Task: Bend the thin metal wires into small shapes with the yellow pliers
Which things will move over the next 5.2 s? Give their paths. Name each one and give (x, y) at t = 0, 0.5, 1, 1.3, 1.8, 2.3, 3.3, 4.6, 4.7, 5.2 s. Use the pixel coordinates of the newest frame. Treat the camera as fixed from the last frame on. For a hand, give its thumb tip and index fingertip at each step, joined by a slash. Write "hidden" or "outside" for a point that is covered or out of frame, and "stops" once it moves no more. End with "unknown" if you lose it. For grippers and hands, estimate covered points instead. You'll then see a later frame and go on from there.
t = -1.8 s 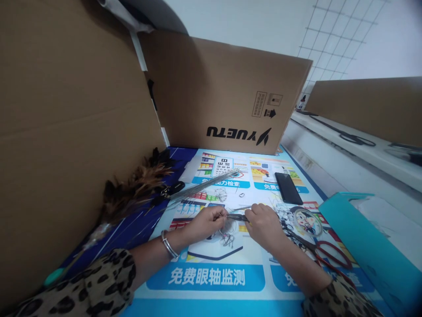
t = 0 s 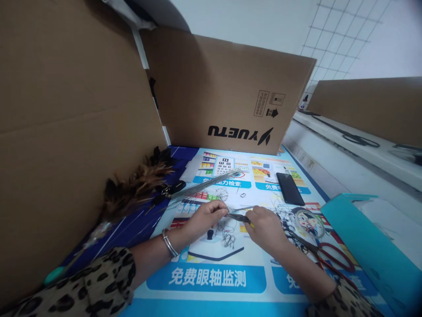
right hand: (248, 221)/(250, 220) (248, 221)/(249, 221) (248, 222)/(249, 222) (248, 221)/(250, 221) (248, 221)/(250, 220) (249, 222)/(250, 220) (248, 223)/(250, 222) (241, 224)/(247, 229) (242, 223)/(247, 226) (246, 223)/(249, 221)

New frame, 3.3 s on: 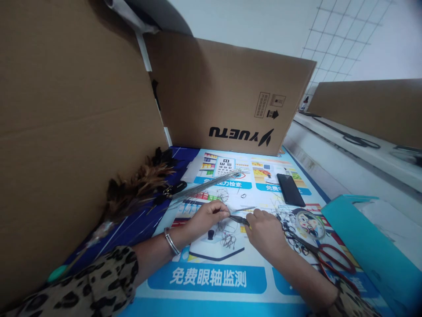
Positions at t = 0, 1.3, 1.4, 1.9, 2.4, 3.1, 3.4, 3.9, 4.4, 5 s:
left hand: (229, 213)/(228, 217) (228, 214)/(228, 218) (228, 215)/(228, 219) (230, 217)/(228, 223) stops

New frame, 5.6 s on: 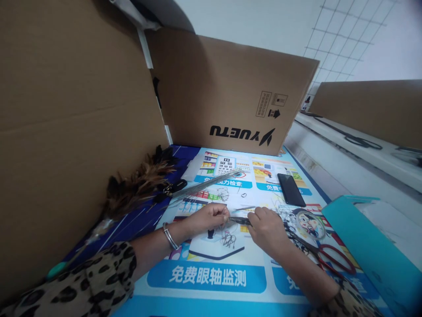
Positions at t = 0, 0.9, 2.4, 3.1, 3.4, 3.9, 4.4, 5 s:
left hand: (230, 219)/(227, 223) (229, 219)/(227, 223) (229, 224)/(227, 227) (229, 220)/(228, 223) (229, 220)/(227, 224) (231, 221)/(227, 225) (230, 222)/(227, 225) (228, 210)/(226, 215)
right hand: (251, 222)/(251, 221) (249, 226)/(251, 225) (248, 227)/(251, 226) (244, 226)/(251, 231) (243, 227)/(250, 230) (249, 226)/(250, 225) (246, 227)/(250, 226) (235, 231)/(245, 223)

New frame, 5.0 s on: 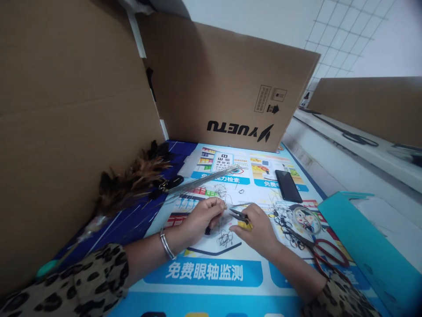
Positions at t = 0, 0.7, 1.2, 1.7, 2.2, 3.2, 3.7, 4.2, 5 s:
thin metal wire: (225, 214) (226, 215) (230, 225) (226, 215) (228, 215) (228, 210) (228, 214) (228, 217) (229, 218)
left hand: (225, 206)/(223, 211) (228, 211)/(225, 217) (232, 222)/(227, 227) (228, 212)/(224, 218) (228, 215)/(224, 219) (226, 210)/(227, 208) (229, 219)/(228, 214) (228, 220)/(224, 215) (230, 217)/(228, 221)
right hand: (233, 227)/(242, 219) (236, 226)/(244, 216) (240, 225)/(245, 212) (245, 218)/(248, 218) (244, 222)/(249, 224) (243, 220)/(250, 226) (242, 223)/(249, 227) (241, 224)/(249, 227) (240, 223)/(245, 226)

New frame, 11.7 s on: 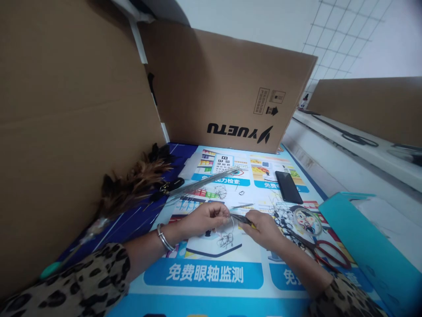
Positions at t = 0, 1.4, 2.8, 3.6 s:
yellow-handled pliers: (247, 221) (245, 219) (246, 224) (225, 211)
thin metal wire: (229, 220) (222, 200) hidden hidden
left hand: (229, 220)/(228, 218) (222, 199)/(220, 206) (208, 189)/(210, 195) (203, 186)/(207, 188)
right hand: (242, 223)/(249, 227) (242, 221)/(247, 222) (242, 225)/(250, 228) (223, 215)/(231, 211)

